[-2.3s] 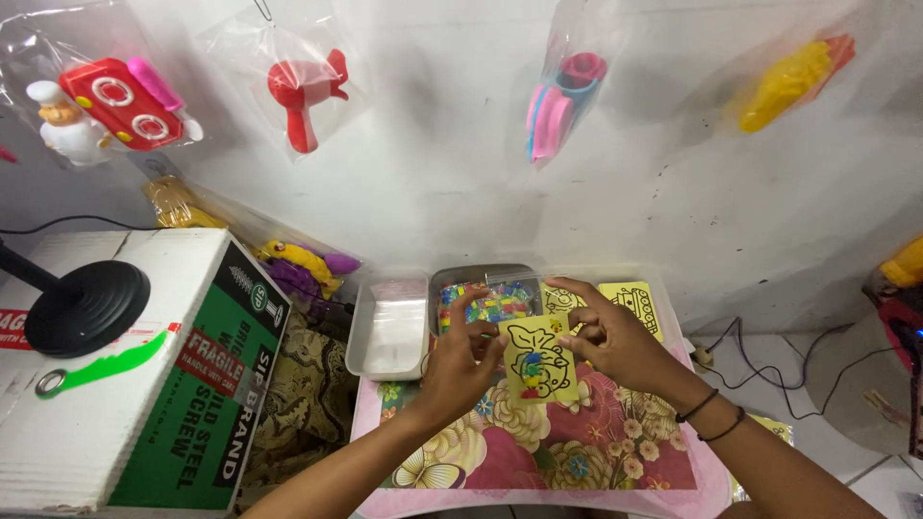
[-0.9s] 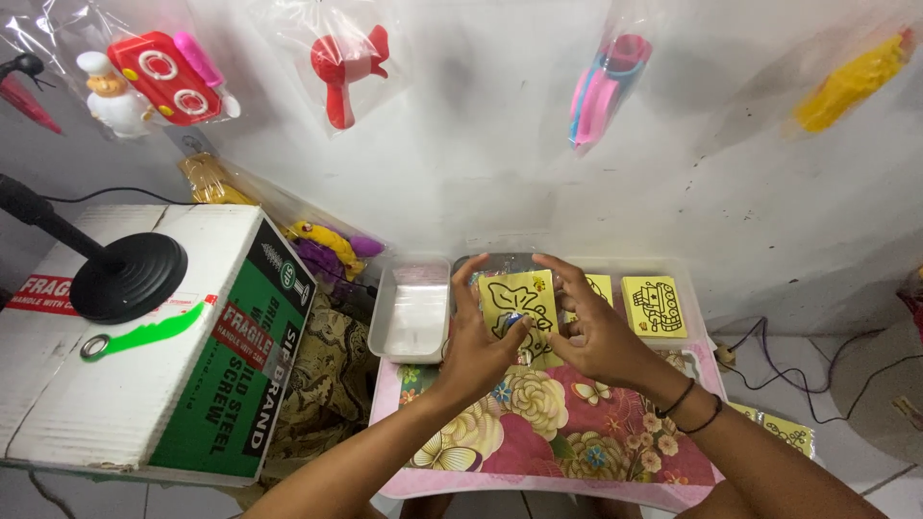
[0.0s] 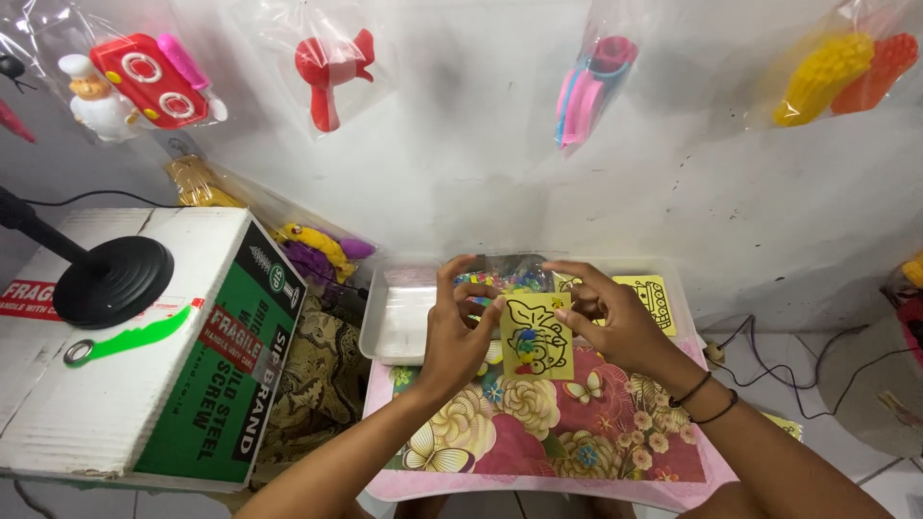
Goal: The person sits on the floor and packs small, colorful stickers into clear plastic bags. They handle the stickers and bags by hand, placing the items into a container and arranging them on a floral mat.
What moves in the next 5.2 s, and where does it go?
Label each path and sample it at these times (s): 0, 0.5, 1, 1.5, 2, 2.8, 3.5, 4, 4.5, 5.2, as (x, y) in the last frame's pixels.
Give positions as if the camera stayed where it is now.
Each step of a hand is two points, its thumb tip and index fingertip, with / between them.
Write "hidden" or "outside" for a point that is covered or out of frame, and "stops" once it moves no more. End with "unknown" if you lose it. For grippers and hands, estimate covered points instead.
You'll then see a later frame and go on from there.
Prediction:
yellow fish card packet in clear bag: (537, 334) (539, 335) (536, 328) (530, 325) (543, 329) (525, 314) stops
left hand: (499, 301)/(470, 255) (502, 306)/(502, 290) (500, 301)/(504, 300) (496, 297)/(500, 297) (512, 318)/(509, 322) (525, 342)/(497, 265) (517, 329)/(491, 267) (529, 327)/(489, 273) stops
right hand: (563, 312)/(547, 263) (571, 313)/(552, 276) (568, 315)/(554, 302) (568, 303)/(557, 303) (573, 292)/(563, 301) (560, 310)/(558, 303) (554, 331)/(541, 293) (535, 346)/(536, 293) (532, 345)/(539, 307) (545, 329)/(545, 303)

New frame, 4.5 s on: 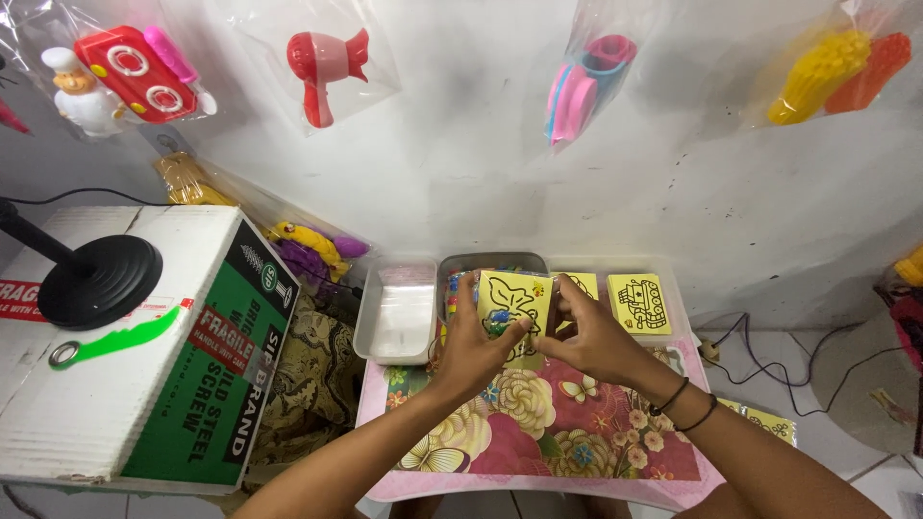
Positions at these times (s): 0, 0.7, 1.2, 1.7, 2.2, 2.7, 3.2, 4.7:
yellow fish card packet in clear bag: (513, 314) (517, 315) (525, 319) (534, 325) (536, 328) (536, 329) (535, 328) (548, 334)
left hand: (529, 328)/(487, 272) (529, 328)/(484, 275) (526, 314)/(505, 292) (505, 303)/(498, 302) (503, 300)/(495, 317) (498, 297)/(494, 321) (498, 297)/(502, 321) (513, 306)/(518, 330)
right hand: (528, 344)/(536, 306) (542, 328)/(542, 302) (564, 295)/(557, 296) (570, 293)/(565, 307) (570, 298)/(567, 308) (572, 299)/(567, 306) (570, 297)/(565, 305) (567, 325)/(560, 292)

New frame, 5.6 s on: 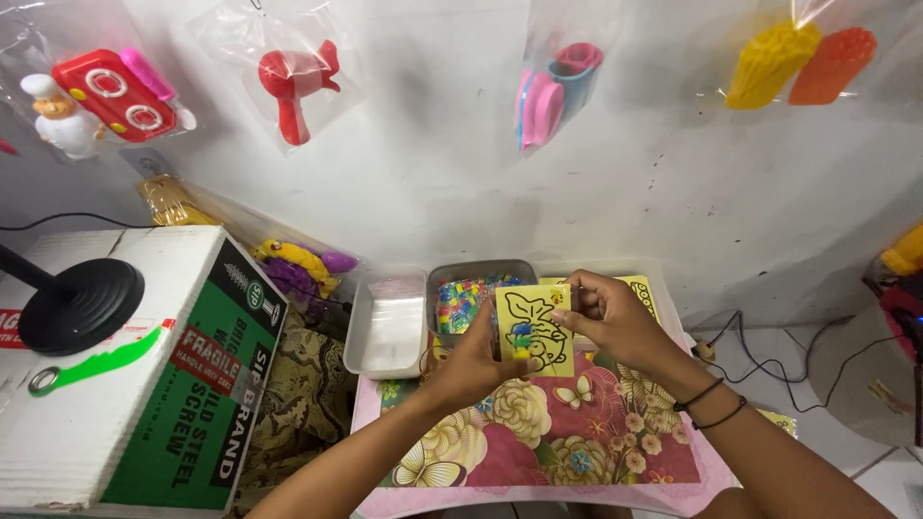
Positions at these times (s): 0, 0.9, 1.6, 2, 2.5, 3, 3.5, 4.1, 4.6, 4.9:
yellow fish card packet in clear bag: (535, 330) (542, 328) (607, 306) (698, 308) (689, 327) (568, 350) (564, 341) (766, 344) (866, 444) (822, 472)
left hand: (531, 369)/(514, 295) (541, 366)/(533, 326) (534, 342)/(532, 310) (508, 339)/(509, 307) (523, 348)/(528, 321) (528, 354)/(532, 316) (520, 323)/(523, 333) (546, 382)/(545, 386) (518, 376)/(525, 375) (495, 382)/(503, 382)
right hand: (558, 316)/(557, 305) (569, 315)/(574, 316) (627, 281)/(629, 284) (724, 276)/(727, 282) (714, 295)/(721, 303) (586, 328)/(585, 324) (583, 327)/(595, 326) (793, 336)/(787, 331) (899, 451)/(898, 442) (854, 472)/(848, 477)

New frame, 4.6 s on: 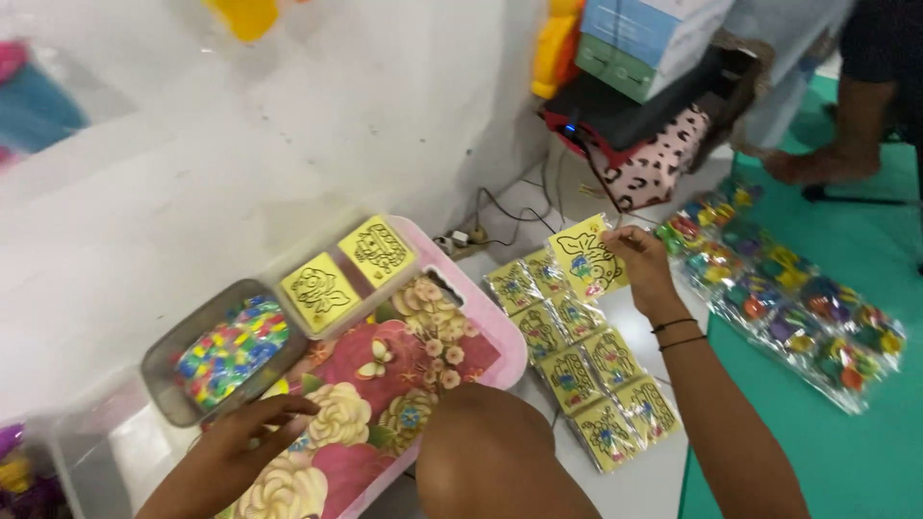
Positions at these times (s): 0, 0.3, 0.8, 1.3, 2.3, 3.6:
yellow fish card packet in clear bag: (587, 258) (590, 286) (545, 277) (512, 281) (512, 277) (269, 480)
left hand: (296, 428)/(311, 415) (289, 443)/(306, 431) (273, 456)/(292, 451) (287, 460)/(300, 457) (295, 472)/(304, 462) (170, 504)/(180, 485)
right hand: (609, 244)/(606, 238) (606, 270)/(605, 276) (552, 276)/(553, 281) (522, 280)/(527, 278) (502, 314)/(500, 284) (306, 322)/(301, 304)

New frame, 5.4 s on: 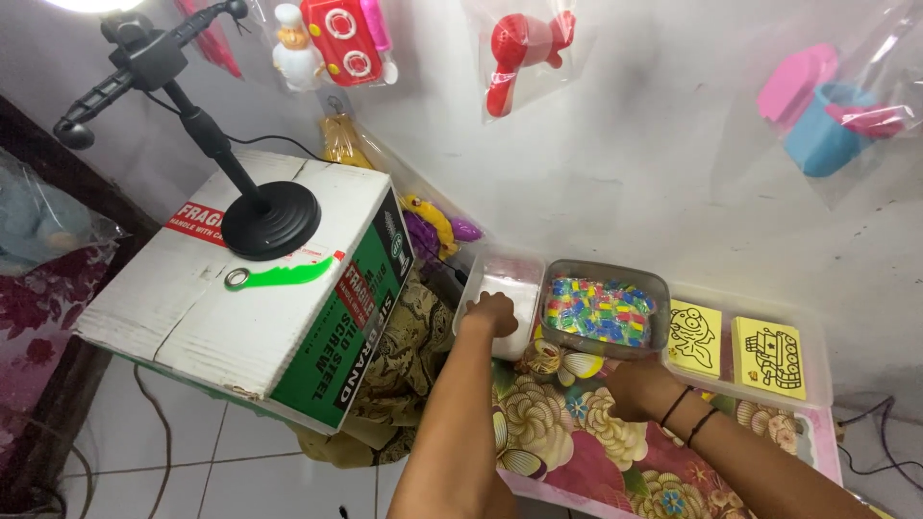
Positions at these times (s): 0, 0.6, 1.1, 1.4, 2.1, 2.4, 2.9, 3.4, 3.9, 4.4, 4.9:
empty clear plastic bag: (505, 300) (571, 301) (690, 323) (673, 329) (664, 329) (662, 323) (661, 315) (653, 336) (629, 343) (632, 339) (626, 317)
left hand: (504, 321)/(506, 315) (533, 285)/(560, 289) (625, 356)/(667, 367) (652, 361)/(675, 323) (641, 326)/(634, 335) (637, 319)/(623, 332) (633, 316)/(624, 324) (632, 327)/(622, 337) (611, 325)/(577, 340) (606, 344)/(607, 309) (591, 343)/(603, 281)
right hand: (612, 414)/(626, 394) (607, 379)/(633, 379) (688, 320)/(677, 323) (709, 319)/(704, 312) (712, 312)/(708, 307) (719, 307)/(714, 307) (708, 309)/(697, 304) (690, 321)/(657, 325) (708, 306)/(651, 309) (707, 306)/(655, 305) (731, 299)/(673, 289)

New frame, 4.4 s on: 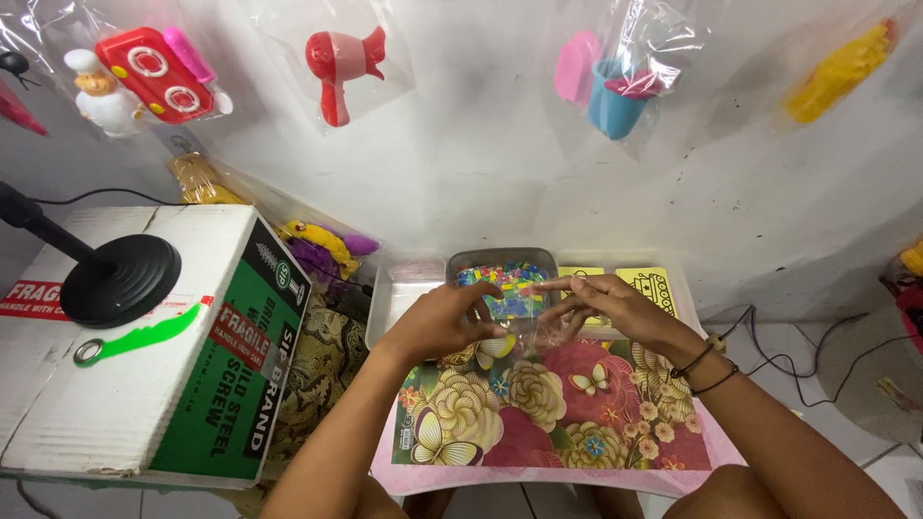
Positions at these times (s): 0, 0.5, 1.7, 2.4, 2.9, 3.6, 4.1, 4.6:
empty clear plastic bag: (522, 320) (515, 301) (514, 302) (530, 318) stops
left hand: (498, 332)/(497, 299) (491, 333)/(491, 273) (484, 328)/(494, 266) (524, 337)/(535, 290) (512, 319)/(532, 287) (513, 323)/(532, 283) (509, 323)/(528, 284) (505, 320)/(519, 282)
right hand: (574, 275)/(538, 284) (591, 265)/(549, 267) (591, 266)/(548, 276) (554, 302)/(541, 340) (576, 276)/(545, 306) (626, 314)/(646, 304) (618, 315)/(627, 315) (649, 294)/(653, 291)

